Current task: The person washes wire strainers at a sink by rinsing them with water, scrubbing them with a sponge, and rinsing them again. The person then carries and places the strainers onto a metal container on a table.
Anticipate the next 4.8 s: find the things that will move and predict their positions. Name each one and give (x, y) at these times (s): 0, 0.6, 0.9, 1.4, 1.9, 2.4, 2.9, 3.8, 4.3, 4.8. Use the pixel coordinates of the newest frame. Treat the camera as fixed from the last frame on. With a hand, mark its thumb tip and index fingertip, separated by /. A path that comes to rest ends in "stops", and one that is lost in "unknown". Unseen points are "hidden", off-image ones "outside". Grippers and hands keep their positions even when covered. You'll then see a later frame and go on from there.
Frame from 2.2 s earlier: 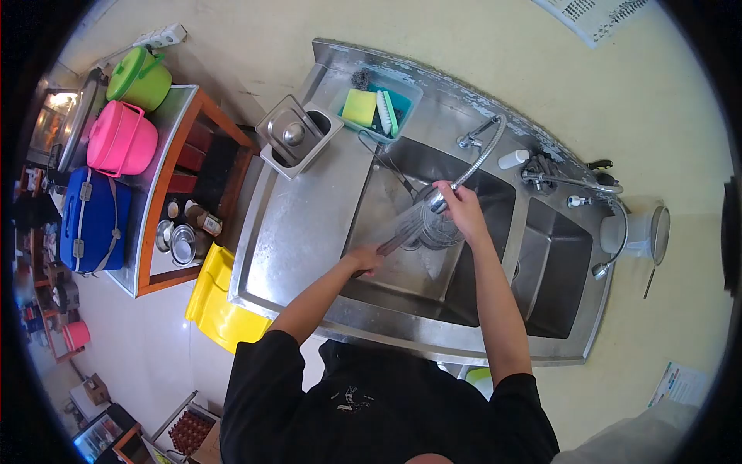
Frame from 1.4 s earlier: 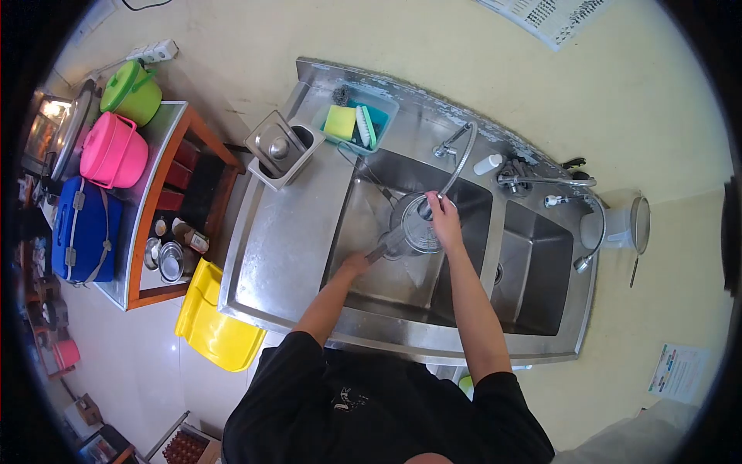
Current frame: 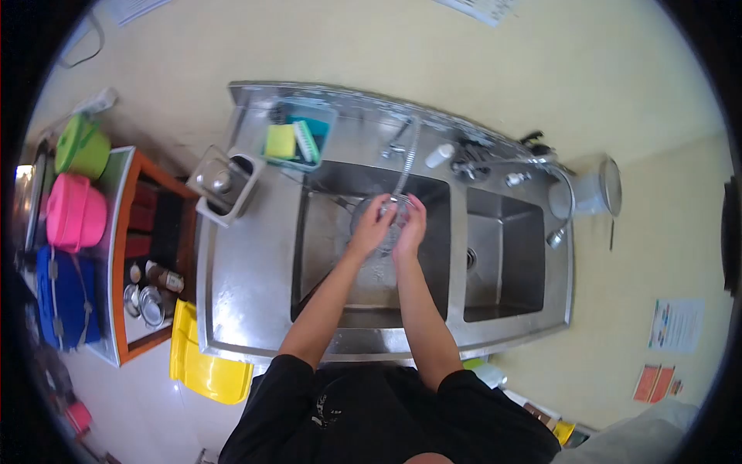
wire spider strainer with wooden handle: (362, 227) (362, 227) (374, 227) (371, 254) (368, 252) (368, 252) (372, 251) (372, 262) (374, 263) (391, 255)
flexible chrome faucet with spray head: (402, 181) (386, 170) (391, 168) (394, 179) (399, 185) (398, 180) (382, 191) (386, 191) stops
left hand: (393, 206)/(391, 200) (370, 216)/(369, 214) (327, 287)/(320, 283) (350, 286)/(346, 290) (334, 288)/(342, 281) (336, 284)/(320, 300) (328, 286)/(330, 287) (328, 282)/(320, 282) (332, 289)/(333, 293) (351, 245)/(359, 247)
right hand: (411, 206)/(409, 199) (371, 201)/(377, 197) (376, 197)/(383, 189) (379, 199)/(382, 199) (385, 205)/(382, 212) (379, 203)/(374, 210) (368, 197)/(363, 205) (373, 199)/(367, 207) (375, 200)/(369, 207) (379, 202)/(372, 199)

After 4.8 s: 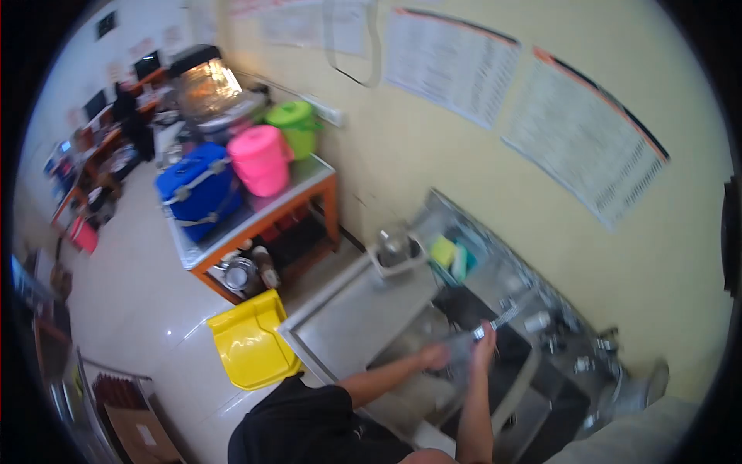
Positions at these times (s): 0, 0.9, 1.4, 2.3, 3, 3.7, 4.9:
wire spider strainer with wooden handle: (466, 383) (466, 383) (451, 356) (452, 360) (470, 368) (476, 366) (480, 389)
left hand: (443, 350)/(447, 355) (450, 364)/(452, 352) (403, 374)/(404, 367) (407, 372)/(412, 369) (404, 385)/(408, 388) (388, 412)/(398, 416) (392, 444)/(388, 433)
right hand: (487, 326)/(483, 323) (447, 347)/(441, 345) (483, 348)/(479, 341) (472, 330)/(481, 324) (485, 339)/(496, 330) (481, 330)/(491, 321) (486, 340)/(494, 330)

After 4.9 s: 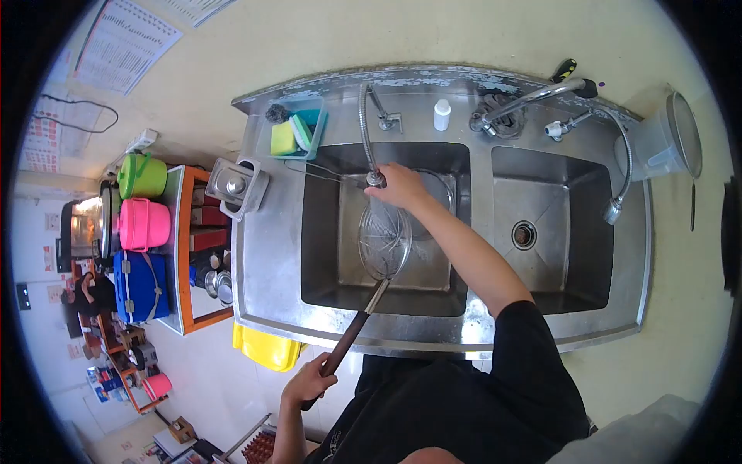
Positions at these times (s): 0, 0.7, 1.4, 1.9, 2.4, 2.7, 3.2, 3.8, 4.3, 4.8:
wire spider strainer with wooden handle: (384, 267) (391, 237) (397, 233) (377, 234) stops
fine mesh skimmer with wire handle: (354, 182) (354, 182) (354, 182) (365, 186) (357, 202) (370, 241) (344, 232) (294, 230) (319, 229) (334, 232)
flexible chrome faucet with spray head: (369, 153) (357, 166) (378, 141) (378, 144) (372, 144) (364, 146) (368, 149) (371, 148) (370, 152) (365, 156)
left hand: (336, 378)/(334, 364) (334, 305)/(336, 283) (330, 270)/(336, 250) (323, 165)/(332, 169) (318, 226)/(327, 238) (390, 317)/(380, 314) (315, 274)/(320, 277) (254, 260)/(269, 257) (292, 246)/(297, 249) (260, 269)/(273, 271)
right hand: (368, 193)/(377, 170) (344, 212)/(353, 204) (386, 179)/(391, 154) (380, 179)/(386, 156) (375, 180)/(383, 158) (359, 185)/(369, 168) (361, 189)/(369, 170) (366, 188)/(379, 165) (368, 188)/(379, 168) (362, 193)/(374, 169)

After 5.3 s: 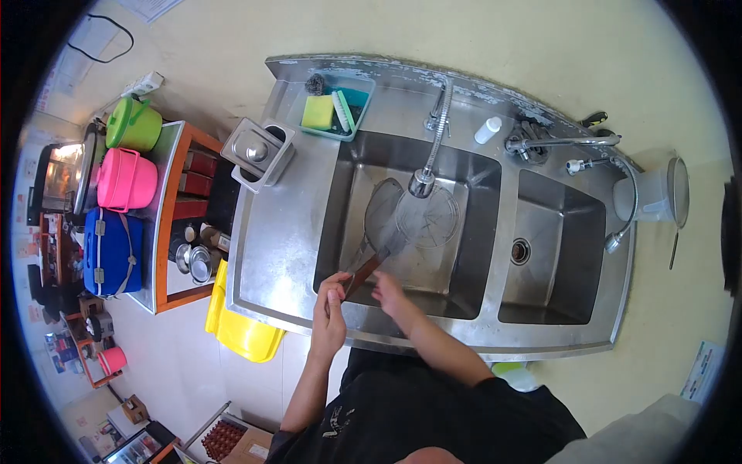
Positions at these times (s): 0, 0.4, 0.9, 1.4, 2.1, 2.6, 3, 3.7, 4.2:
wire spider strainer with wooden handle: (408, 232) (403, 231) (397, 259) (413, 270) (374, 302) (427, 252) (445, 264) (516, 272) (544, 293)
fine mesh skimmer with wire handle: (376, 225) (342, 221) (264, 242) (202, 254) (313, 251) (283, 244) (296, 276) (338, 267) (355, 314)
left hand: (331, 289)/(345, 292) (303, 275)/(320, 277) (210, 207)/(230, 223) (174, 197)/(201, 214) (305, 222)/(314, 239) (274, 221)/(289, 242) (205, 228)/(229, 249) (379, 383)/(356, 378) (366, 451)/(339, 422)
right hand: (376, 270)/(375, 271) (374, 269)/(375, 273) (441, 329)/(439, 327) (462, 364)/(459, 356) (416, 356)/(419, 351) (449, 353)/(453, 344) (467, 385)/(478, 373) (499, 405)/(518, 389) (504, 417)/(523, 403)

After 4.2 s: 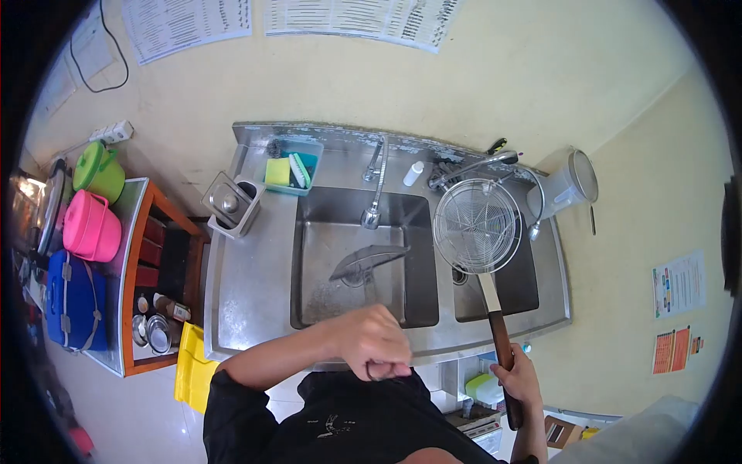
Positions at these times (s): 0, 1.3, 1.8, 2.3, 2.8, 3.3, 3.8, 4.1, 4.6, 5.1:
wire spider strainer with wooden handle: (482, 258) (513, 230) (464, 240) (456, 249) (454, 250) (436, 257) (413, 263) (382, 257) (375, 248) (373, 247)
fine mesh skimmer with wire handle: (368, 267) (384, 255) (347, 237) (337, 248) (337, 249) (337, 254) (345, 256) (341, 249) stops
left hand: (408, 370)/(376, 357) (406, 340)/(394, 334) (387, 329)/(385, 324) (356, 332)/(364, 319) (350, 280)/(356, 284) (338, 278)/(345, 284) (345, 303)/(343, 294) (361, 287)/(355, 289) (373, 285)/(376, 287) (368, 266)/(369, 269)
right hand: (496, 367)/(506, 352) (531, 332)/(540, 313) (497, 334)/(506, 313) (481, 342)/(491, 323) (475, 348)/(487, 328) (467, 346)/(476, 331) (448, 324)/(443, 327) (403, 304)/(397, 310) (367, 267)/(365, 269) (382, 212)/(378, 208)

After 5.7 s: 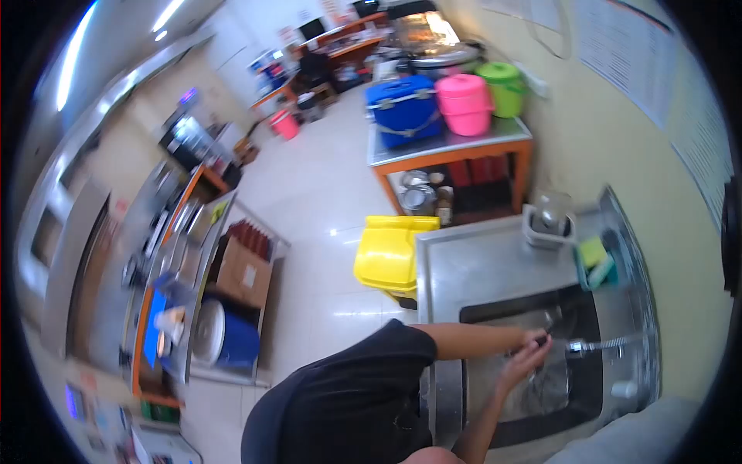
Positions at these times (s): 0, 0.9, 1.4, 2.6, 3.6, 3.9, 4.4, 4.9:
wire spider strainer with wooden handle: (543, 377) (543, 382) (556, 383) (546, 452) hidden hidden hidden hidden
fine mesh skimmer with wire handle: (542, 340) (542, 340) (533, 351) (495, 384) (583, 457) outside (636, 419) (683, 371)
left hand: (549, 353)/(546, 359) (507, 370)/(504, 369) (497, 365)/(491, 368) (433, 382)/(426, 383) (471, 458)/(465, 441) (484, 462)/(477, 444) (511, 435)/(503, 426) (533, 449)/(515, 432)
right hand: (536, 341)/(546, 334) (605, 373)/(612, 374) (626, 351)/(628, 353) outside outside unknown

